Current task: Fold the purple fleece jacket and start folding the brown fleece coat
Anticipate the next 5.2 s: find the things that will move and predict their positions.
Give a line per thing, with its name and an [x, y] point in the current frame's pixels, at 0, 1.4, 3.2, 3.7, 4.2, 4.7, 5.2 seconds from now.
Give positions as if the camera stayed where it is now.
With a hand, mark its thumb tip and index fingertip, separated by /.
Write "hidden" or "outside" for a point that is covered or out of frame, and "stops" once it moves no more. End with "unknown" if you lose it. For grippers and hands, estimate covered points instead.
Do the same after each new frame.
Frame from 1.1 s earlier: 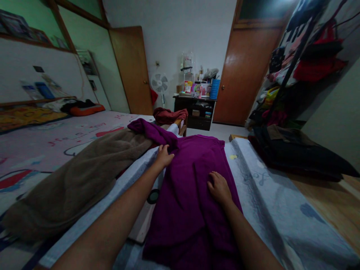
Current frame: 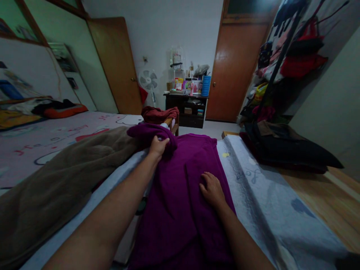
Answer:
purple fleece jacket: [183, 187] [189, 189] [196, 191] [195, 190] [194, 190] [194, 184] [196, 180]
left hand: [172, 142]/[170, 137] [178, 216]/[185, 213] [170, 181]/[171, 172] [159, 184]/[162, 181] [160, 189]/[164, 188] [170, 173]/[173, 172] [182, 171]/[186, 172]
right hand: [202, 184]/[201, 176] [205, 156]/[207, 152] [253, 153]/[258, 146] [220, 167]/[218, 159] [176, 194]/[172, 192] [208, 158]/[206, 156] [227, 157]/[227, 155]

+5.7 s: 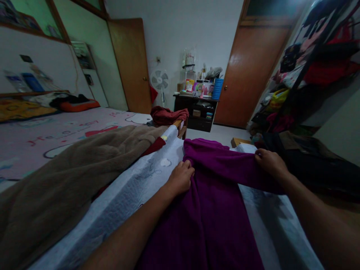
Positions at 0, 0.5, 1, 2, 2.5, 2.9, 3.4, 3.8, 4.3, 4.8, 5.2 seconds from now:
purple fleece jacket: [208, 194] [210, 192] [208, 192] [203, 197] [201, 193] [201, 192] [200, 195] [203, 193] [200, 189] [201, 188] [201, 186]
left hand: [189, 177]/[193, 178] [190, 178]/[198, 175] [205, 178]/[194, 168] [183, 170]/[184, 166] [191, 182]/[186, 171] [186, 180]/[183, 173] [173, 167]/[170, 163] [174, 170]/[176, 165] [181, 170]/[180, 163] [177, 167]/[180, 163] [181, 171]/[185, 163]
right hand: [255, 156]/[254, 155] [213, 156]/[213, 154] [210, 149]/[209, 151] [196, 163]/[196, 158] [203, 157]/[206, 156] [208, 154]/[209, 154] [221, 153]/[221, 153] [227, 163]/[229, 163] [193, 150]/[196, 151] [203, 148]/[204, 150] [191, 153]/[194, 152]

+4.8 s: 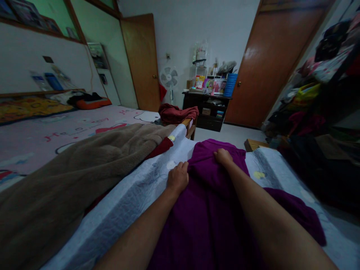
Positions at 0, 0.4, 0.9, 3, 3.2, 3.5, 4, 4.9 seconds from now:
purple fleece jacket: [213, 199] [213, 196] [211, 194] [217, 204] [220, 216] [221, 226] [223, 239] outside
left hand: [186, 172]/[189, 167] [190, 177]/[194, 168] [197, 150]/[194, 152] [188, 179]/[196, 177] [192, 225]/[204, 223] [190, 269]/[199, 267] outside outside
right hand: [215, 151]/[216, 153] [202, 156]/[204, 155] [202, 163]/[196, 150] unknown

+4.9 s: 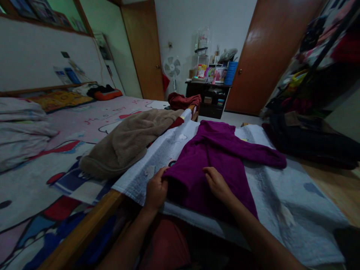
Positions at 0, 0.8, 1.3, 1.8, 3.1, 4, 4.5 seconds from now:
left hand: [167, 177]/[172, 168] [159, 175]/[162, 166] [180, 153]/[177, 153] [178, 148]/[177, 149] [183, 149]/[181, 145] [184, 145]/[183, 146] [176, 172]/[176, 161]
right hand: [205, 175]/[200, 171] [189, 175]/[185, 167] [189, 168]/[185, 159] [185, 168]/[189, 158] [183, 157]/[187, 151] [173, 188]/[178, 172] [177, 207]/[176, 188]

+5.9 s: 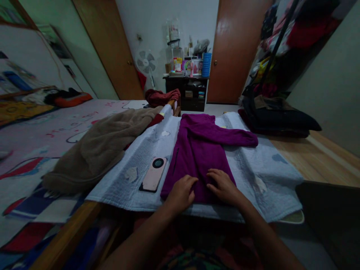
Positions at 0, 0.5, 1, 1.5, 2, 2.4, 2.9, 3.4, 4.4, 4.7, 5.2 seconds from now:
left hand: [191, 191]/[199, 180] [197, 200]/[206, 187] [191, 180]/[188, 165] [191, 182]/[189, 166] [183, 142]/[182, 135] [189, 142]/[185, 136] [189, 141]/[185, 133] [193, 144]/[189, 136] [187, 132]/[188, 130] [188, 137]/[187, 130] [186, 130]/[187, 130]
right hand: [209, 184]/[205, 175] [208, 183]/[205, 175] [211, 181]/[205, 176] [198, 178]/[191, 171] [216, 147]/[212, 145] [242, 133]/[242, 134] [244, 123]/[243, 122] [220, 124]/[219, 120] [191, 144]/[189, 138] [198, 137]/[195, 140] [203, 123]/[205, 122]

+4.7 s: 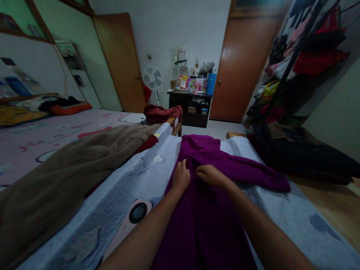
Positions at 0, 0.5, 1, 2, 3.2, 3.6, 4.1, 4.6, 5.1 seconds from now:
purple fleece jacket: [202, 191] [202, 183] [202, 180] [200, 178] [202, 178] [200, 179] [202, 179] [203, 180] [204, 183]
left hand: [186, 170]/[186, 160] [185, 160]/[186, 158] [182, 155]/[179, 151] [181, 154]/[180, 149] [186, 155]/[184, 150] [186, 148]/[185, 145] [200, 151]/[195, 145] [196, 149]/[193, 142] [201, 159]/[195, 153]
right hand: [199, 175]/[195, 176] [207, 150]/[208, 149] [201, 144]/[201, 140] [186, 135]/[184, 135] [190, 153]/[190, 147] [217, 145]/[214, 143] [231, 157]/[232, 158] [254, 172]/[253, 171] [258, 166]/[263, 168]

